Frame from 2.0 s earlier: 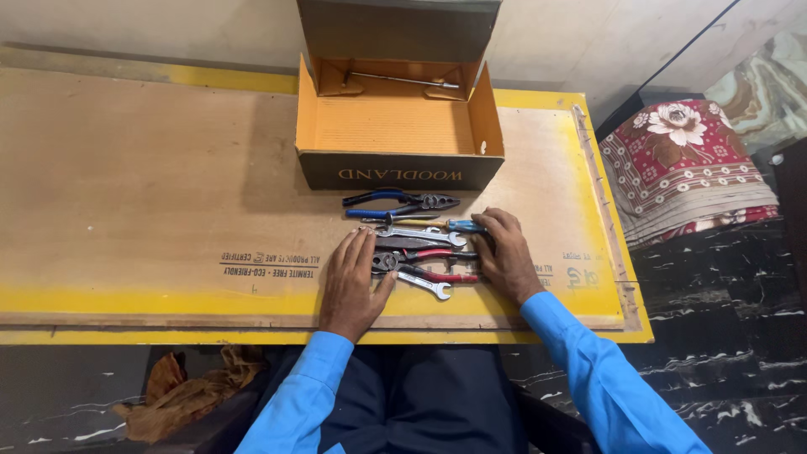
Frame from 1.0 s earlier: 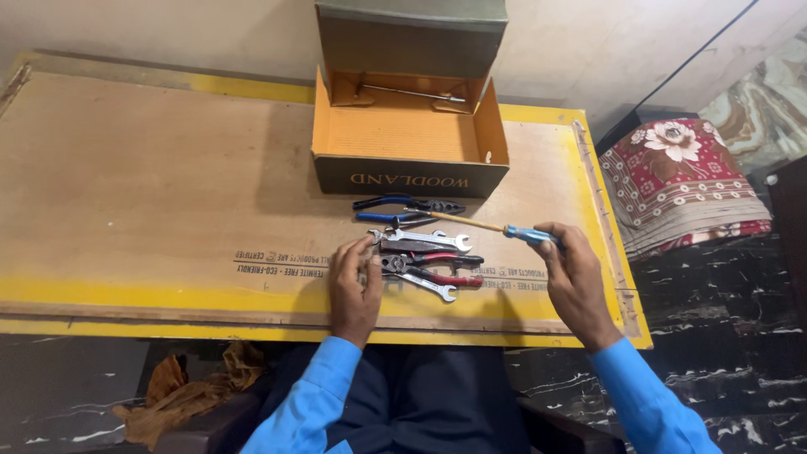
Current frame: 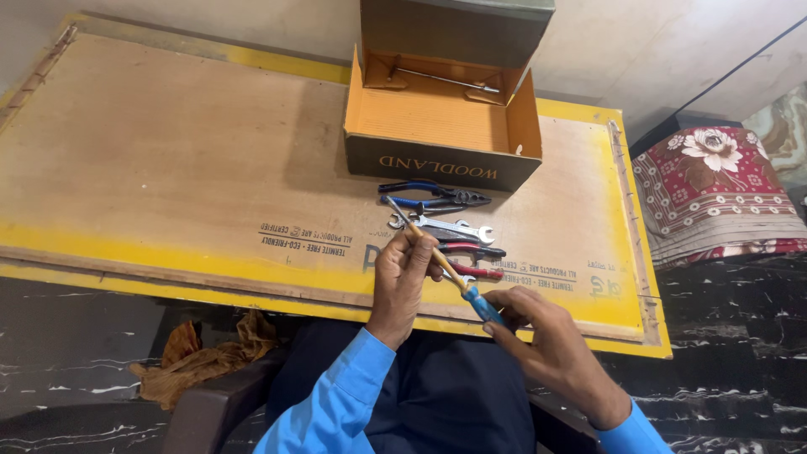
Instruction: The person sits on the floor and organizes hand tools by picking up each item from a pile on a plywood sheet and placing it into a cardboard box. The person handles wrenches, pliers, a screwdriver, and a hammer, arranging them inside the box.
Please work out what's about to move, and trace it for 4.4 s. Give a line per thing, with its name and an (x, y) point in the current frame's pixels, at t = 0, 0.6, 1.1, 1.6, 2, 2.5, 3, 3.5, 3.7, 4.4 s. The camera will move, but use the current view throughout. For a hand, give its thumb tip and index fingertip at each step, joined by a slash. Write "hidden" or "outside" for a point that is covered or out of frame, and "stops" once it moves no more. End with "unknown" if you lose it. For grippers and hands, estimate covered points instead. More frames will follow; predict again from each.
blue-handled screwdriver with yellow shaft: (446, 265) (443, 284) (457, 283) (461, 279) (451, 223) (406, 118) (380, 102) (361, 121) (359, 127) (367, 114)
left hand: (429, 239)/(437, 250) (438, 240)/(442, 256) (452, 263)/(455, 249) (456, 259)/(459, 244) (419, 231)/(423, 216) (381, 167)/(370, 135) (376, 169)/(374, 150) (370, 166)/(371, 152) stops
right hand: (488, 329)/(485, 296) (448, 342)/(444, 314) (464, 335)/(453, 301) (461, 317)/(454, 297) (458, 258)/(448, 238) (405, 129)/(406, 142) (376, 101)/(377, 115) (356, 132)/(363, 143) (360, 145)/(369, 145) (363, 143)/(370, 123)

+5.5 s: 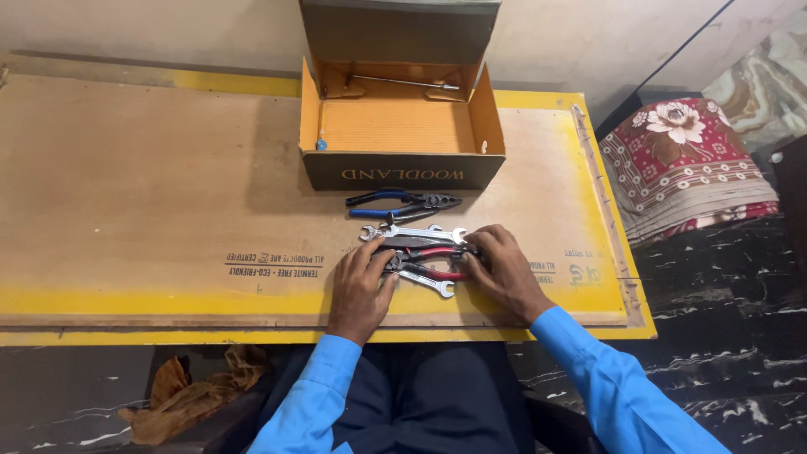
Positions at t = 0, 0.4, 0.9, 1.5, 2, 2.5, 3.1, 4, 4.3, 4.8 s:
red-handled pliers: (425, 262) (425, 262) (428, 264) (422, 262) (424, 272) (420, 291) (420, 301) (409, 296) (422, 273) (446, 135)
left hand: (396, 278)/(391, 251) (393, 277)/(388, 250) (392, 277)/(384, 250) (391, 277)/(382, 247) (388, 271)/(378, 248) (362, 247)/(379, 234) (366, 253)/(381, 243) (389, 250)/(403, 246) (399, 240)/(418, 232) (414, 183)/(412, 155)
right hand: (468, 258)/(470, 243) (465, 267)/(471, 249) (462, 285)/(461, 247) (455, 283)/(456, 242) (449, 293)/(455, 276) (457, 283)/(425, 290) (456, 294)/(407, 311) (414, 346)/(418, 287) (424, 308)/(430, 266) (446, 150)/(455, 162)

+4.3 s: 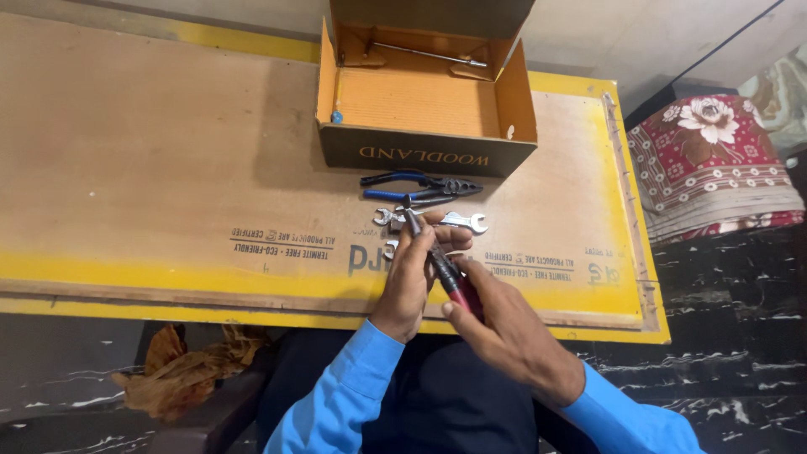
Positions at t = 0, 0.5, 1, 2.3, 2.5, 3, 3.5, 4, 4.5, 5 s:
red-handled pliers: (441, 265) (476, 112) (472, 101) (481, 106) (482, 106) (490, 115) stops
blue-and-black-handled pliers: (421, 187) (421, 187) (421, 187) (421, 187) (421, 187) (421, 187) (421, 187) (421, 187) (425, 197) (442, 186)
left hand: (421, 228)/(441, 220) (440, 166)/(441, 135) (426, 145)/(434, 128) (427, 146)/(433, 130) (427, 145)/(433, 130) (421, 157)/(426, 128) (416, 263)/(412, 232) (421, 268)/(413, 242) (417, 267)/(409, 243) (415, 261)/(403, 221)
right hand: (447, 305)/(453, 259) (480, 132)/(486, 146) (463, 108)/(481, 128) (478, 132)/(488, 115) (475, 127)/(488, 115) (497, 136)/(504, 129) (482, 239)/(486, 221) (478, 214)/(468, 188) (467, 213)/(473, 195) (487, 195)/(484, 178)

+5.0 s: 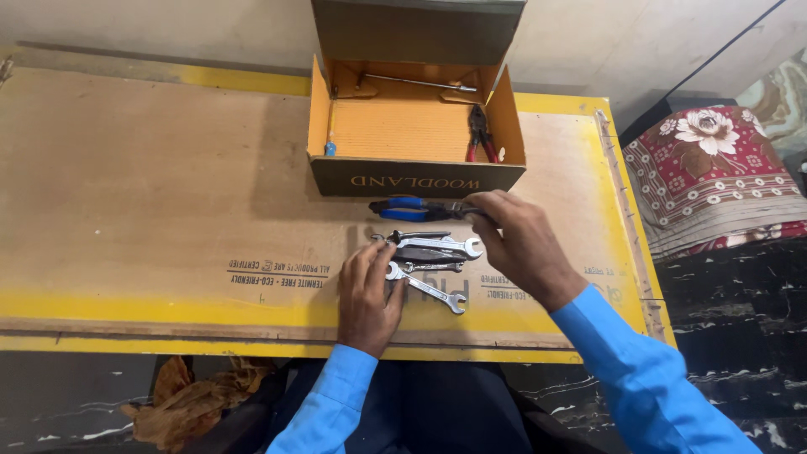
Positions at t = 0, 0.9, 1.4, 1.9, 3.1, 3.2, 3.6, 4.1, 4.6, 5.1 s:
blue-and-black-handled pliers: (426, 209) (428, 289) (440, 285) (470, 264) (461, 162) (460, 148) (450, 132) (450, 141) (454, 142) (455, 136)
left hand: (406, 282)/(392, 243) (402, 263)/(454, 276) (415, 271)/(472, 302) (483, 338)/(460, 288) (445, 234)/(436, 210) (430, 211)/(424, 187) (414, 184)/(411, 161) (411, 182)/(411, 163) (411, 183)/(411, 163) (405, 180)/(410, 161)
right hand: (470, 217)/(466, 200) (456, 247)/(439, 234) (456, 271)/(422, 281) (475, 245)/(457, 264) (455, 155)/(453, 154) (453, 141)/(459, 162) (439, 126)/(458, 144) (435, 165)/(468, 134) (446, 165)/(470, 130) (443, 141)/(463, 121)

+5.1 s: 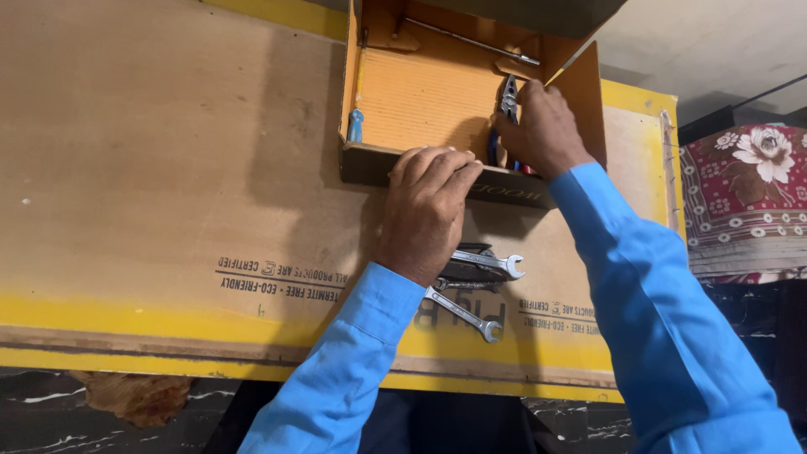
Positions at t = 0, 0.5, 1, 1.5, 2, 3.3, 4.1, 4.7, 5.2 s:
large silver open-ended wrench: (474, 259) (474, 259) (479, 262) (505, 262) (553, 294) (584, 287) (437, 76) (378, 114) (369, 116)
left hand: (463, 185)/(477, 162) (437, 250)/(446, 226) (440, 280)/(443, 246) (442, 280)/(435, 238) (529, 320)/(536, 272) (518, 324)/(540, 324) (424, 224)/(430, 185) (406, 202)/(405, 158) (405, 201)/(404, 160)
right hand: (495, 119)/(524, 95) (531, 255)/(534, 239) (513, 298)/(517, 273) (543, 288)/(546, 282) (598, 294)/(577, 283) (576, 295)/(550, 280) (429, 75)/(430, 84) (379, 124)/(384, 116) (372, 129)/(380, 114)

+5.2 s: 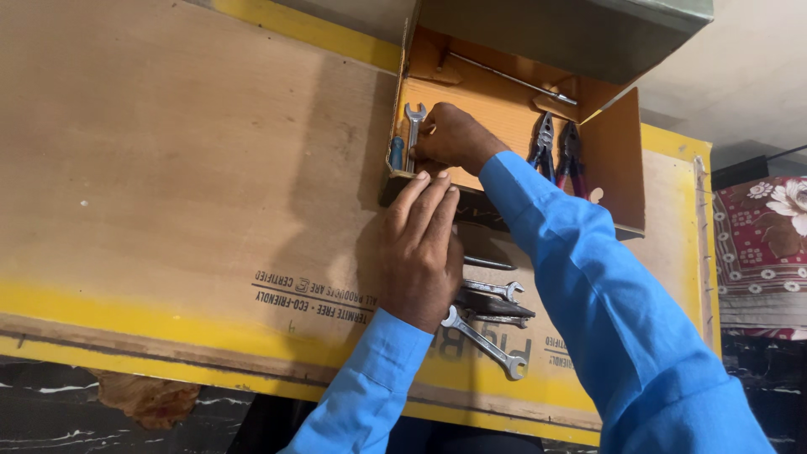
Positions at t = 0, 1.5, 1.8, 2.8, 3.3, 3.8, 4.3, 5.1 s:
large silver open-ended wrench: (412, 139) (417, 123) stops
small silver open-ended wrench: (479, 286) (490, 284) (484, 281) (552, 286) (580, 310) (564, 315) (581, 280) (467, 103)
left hand: (450, 225)/(454, 187) (476, 323)/(475, 296) (474, 322)/(474, 296) (492, 321)/(498, 283) (540, 322)/(548, 301) (550, 340)/(559, 337) (556, 337)/(567, 324) (455, 200)/(467, 163)
right hand: (414, 151)/(422, 137) (531, 299)/(527, 283) (527, 291)/(523, 281) (593, 291)/(582, 290) (640, 295)/(606, 306) (583, 336)/(567, 340) (589, 307)/(573, 301) (464, 100)/(464, 105)

